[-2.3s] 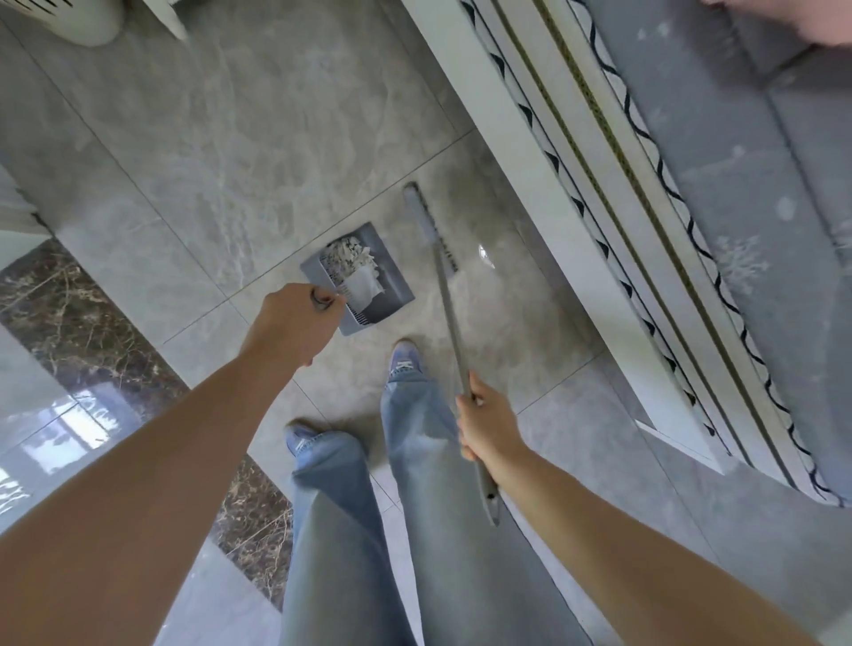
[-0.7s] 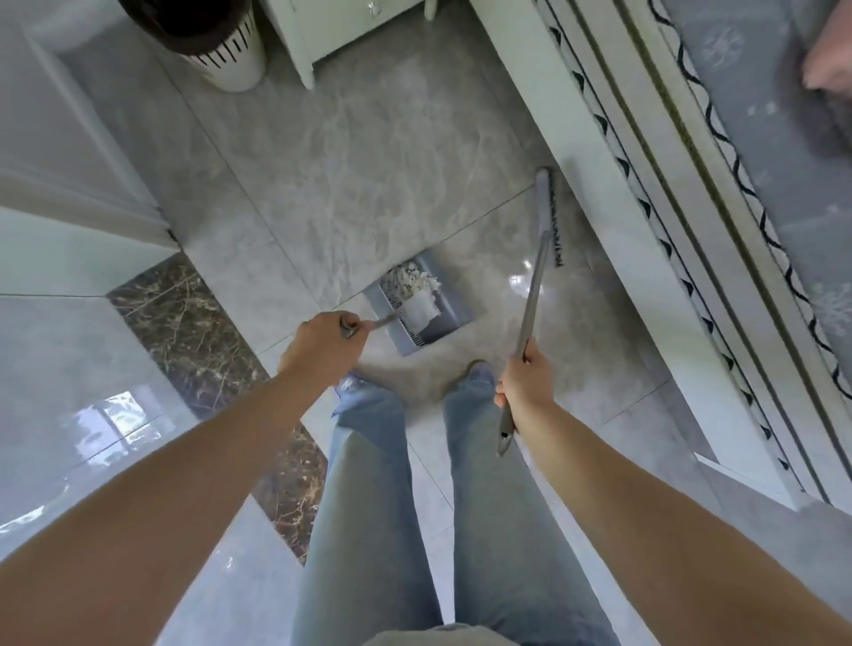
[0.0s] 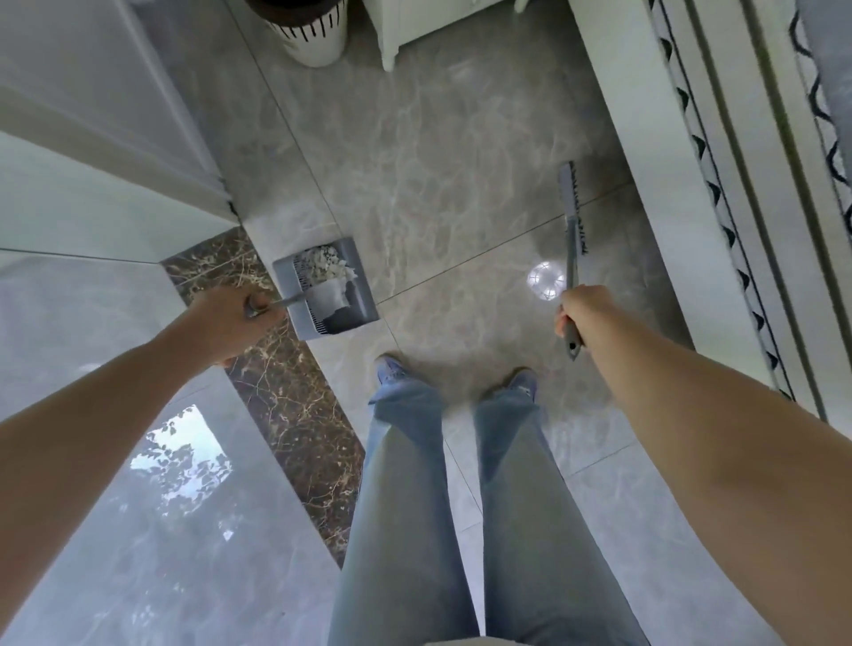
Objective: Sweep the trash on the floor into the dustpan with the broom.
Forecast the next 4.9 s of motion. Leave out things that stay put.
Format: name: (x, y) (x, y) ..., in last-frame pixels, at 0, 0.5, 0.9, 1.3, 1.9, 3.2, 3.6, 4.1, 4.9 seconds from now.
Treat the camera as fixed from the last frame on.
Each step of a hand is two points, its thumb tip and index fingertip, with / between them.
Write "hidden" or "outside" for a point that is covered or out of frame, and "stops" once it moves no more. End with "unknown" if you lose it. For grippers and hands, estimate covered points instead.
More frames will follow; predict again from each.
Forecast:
gray long-handled broom: (572, 253) (388, 322) (415, 298) (425, 298) (692, 182) (642, 182) (591, 111) (556, 29) (420, 39)
gray long-handled dustpan: (325, 289) (309, 285) (299, 286) (328, 276) (553, 165) (585, 127) (526, 87) (423, 51) (325, 38)
pile of white paper scraps: (326, 280) (309, 276) (300, 277) (328, 267) (552, 158) (585, 118) (523, 79) (420, 42) (321, 29)
left hand: (279, 305)/(265, 324) (280, 308)/(263, 328) (264, 293)/(244, 324) (309, 279)/(292, 306) (514, 175)/(507, 201) (550, 139)/(549, 166) (496, 89)/(497, 109) (372, 62)/(369, 82) (256, 71)/(252, 108)
right hand: (570, 299)/(561, 298) (408, 390)/(394, 394) (408, 358)/(402, 351) (435, 365)/(433, 365) (686, 239)/(678, 238) (634, 242)/(614, 233) (601, 183)/(592, 167) (555, 76)/(546, 85) (452, 87)/(451, 77)

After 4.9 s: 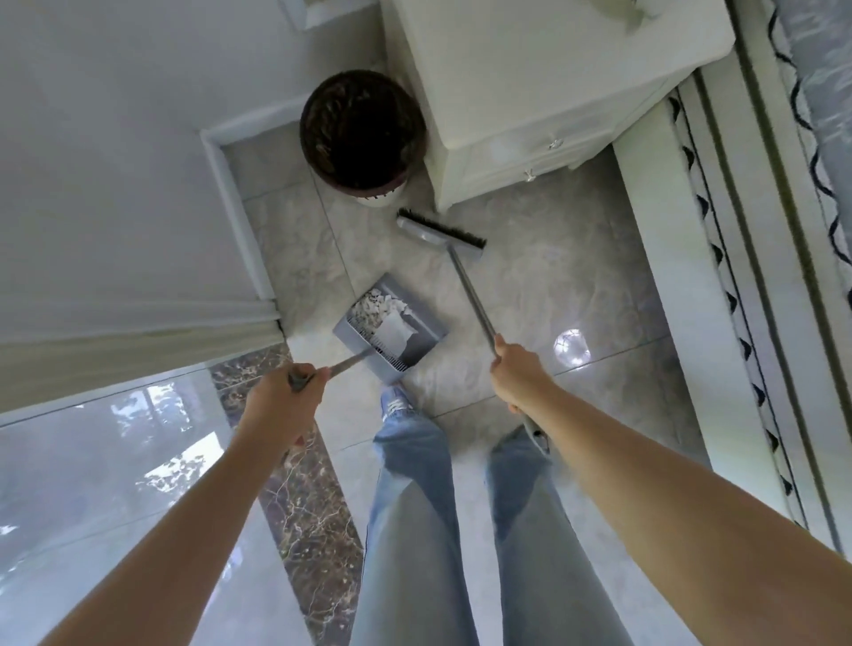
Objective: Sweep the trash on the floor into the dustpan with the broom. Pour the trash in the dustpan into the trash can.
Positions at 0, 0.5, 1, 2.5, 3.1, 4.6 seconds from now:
gray long-handled broom: (474, 300) (369, 297) (400, 363) (322, 375) (514, 362) (397, 285)
gray long-handled dustpan: (387, 329) (290, 337) (248, 356) (253, 373) (254, 308) outside
pile of white paper scraps: (385, 321) (283, 330) (245, 349) (247, 365) (242, 295) outside
left hand: (322, 367)/(314, 399) (231, 389)/(233, 422) (196, 395)/(190, 429) (231, 413)/(241, 440) (170, 396)/(194, 426) outside
right hand: (499, 356)/(500, 330) (409, 350)/(407, 319) (449, 439)/(441, 414) (346, 445)/(359, 470) (596, 399)/(652, 427) (448, 301)/(472, 312)

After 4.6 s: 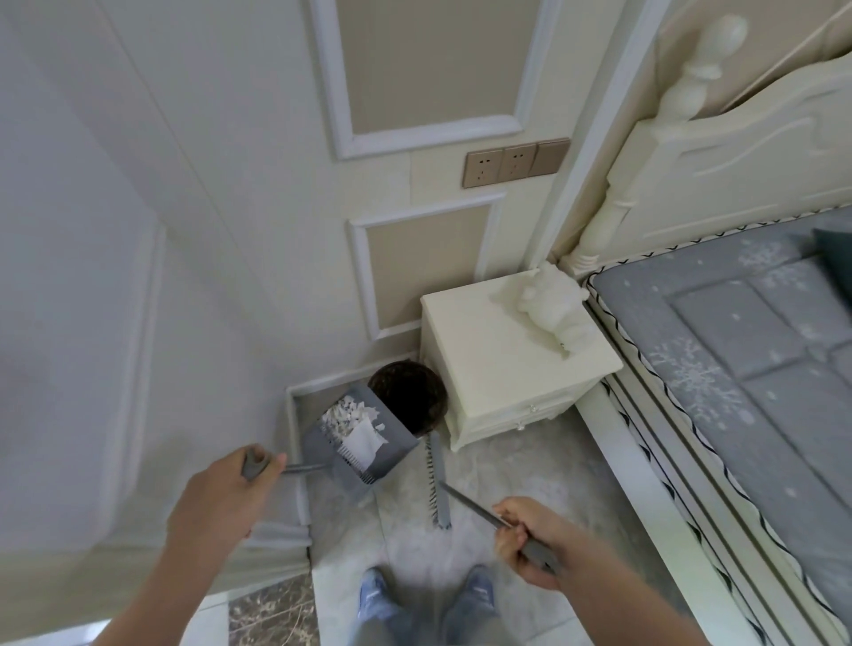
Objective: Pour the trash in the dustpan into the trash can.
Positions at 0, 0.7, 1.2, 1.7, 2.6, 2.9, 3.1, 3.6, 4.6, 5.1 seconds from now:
gray long-handled broom: (473, 506) (462, 498) (458, 502) (445, 488) (454, 466) (452, 467) (446, 470) (448, 490) (451, 508) (453, 509)
gray long-handled dustpan: (357, 441) (370, 391) (361, 384) (351, 376) (390, 383) (390, 381) (388, 376) (378, 359) (371, 367) (364, 369)
pile of white paper scraps: (354, 430) (372, 387) (365, 381) (358, 374) (398, 397) (399, 396) (395, 393) (389, 391) (390, 426) (390, 426)
left hand: (281, 454)/(275, 475) (227, 416)/(231, 431) (269, 406)/(268, 431) (330, 424)/(324, 435) (417, 463)/(398, 485) (414, 481)/(399, 493) (406, 502)/(408, 521) (359, 519)/(345, 501) (335, 561)/(330, 541) (344, 550)/(329, 534)
right hand: (494, 514)/(506, 519) (488, 506)/(500, 510) (485, 508)/(498, 514) (469, 497)/(476, 496) (482, 484)/(500, 481) (483, 490)/(499, 486) (475, 496)/(493, 490) (485, 517)/(504, 512) (486, 546)/(499, 537) (485, 545)/(501, 538)

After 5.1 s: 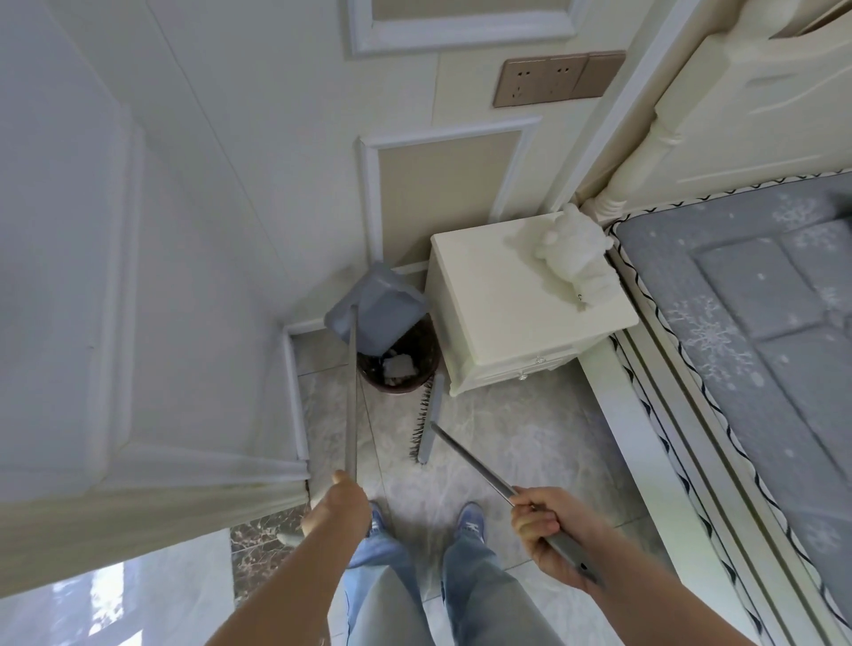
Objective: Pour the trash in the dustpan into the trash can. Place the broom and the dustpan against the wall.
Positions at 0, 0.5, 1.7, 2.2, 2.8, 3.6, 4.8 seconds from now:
gray long-handled broom: (475, 464) (479, 460) (483, 412) (450, 397) (390, 423) (391, 432) (307, 424)
gray long-handled dustpan: (375, 310) (389, 332) (400, 395) (368, 465) (384, 508) (417, 562) (338, 505)
left hand: (354, 494)/(337, 478) (366, 467)/(351, 475) (305, 347)/(313, 352) (318, 361)/(306, 362) (343, 385)/(338, 381) (374, 379)/(365, 338) (285, 377)/(275, 348)
right hand: (510, 501)/(525, 495) (512, 497)/(528, 490) (509, 377)/(472, 359) (433, 344)/(410, 327) (379, 347)/(370, 340) (415, 364)/(370, 354) (398, 390)/(351, 366)

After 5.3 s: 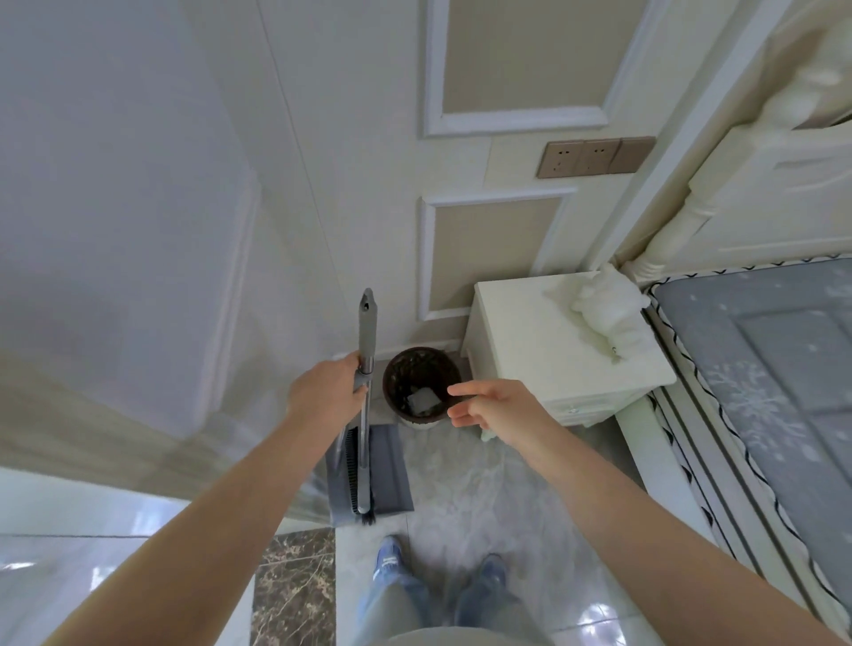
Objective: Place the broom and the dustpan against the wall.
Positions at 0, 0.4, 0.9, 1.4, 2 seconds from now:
gray long-handled broom: (365, 416) (369, 409) (368, 385) (374, 372) (369, 349)
gray long-handled dustpan: (370, 473) (375, 442) (376, 400) (382, 376) (377, 357)
left hand: (363, 376)/(362, 360) (369, 380)/(364, 365) (363, 367)/(357, 356) (371, 359)/(366, 350) (365, 340)/(358, 336)
right hand: (479, 409)/(448, 393) (476, 431)/(451, 419) (477, 428)/(453, 416) (473, 429)/(451, 419) (432, 425)/(416, 419)

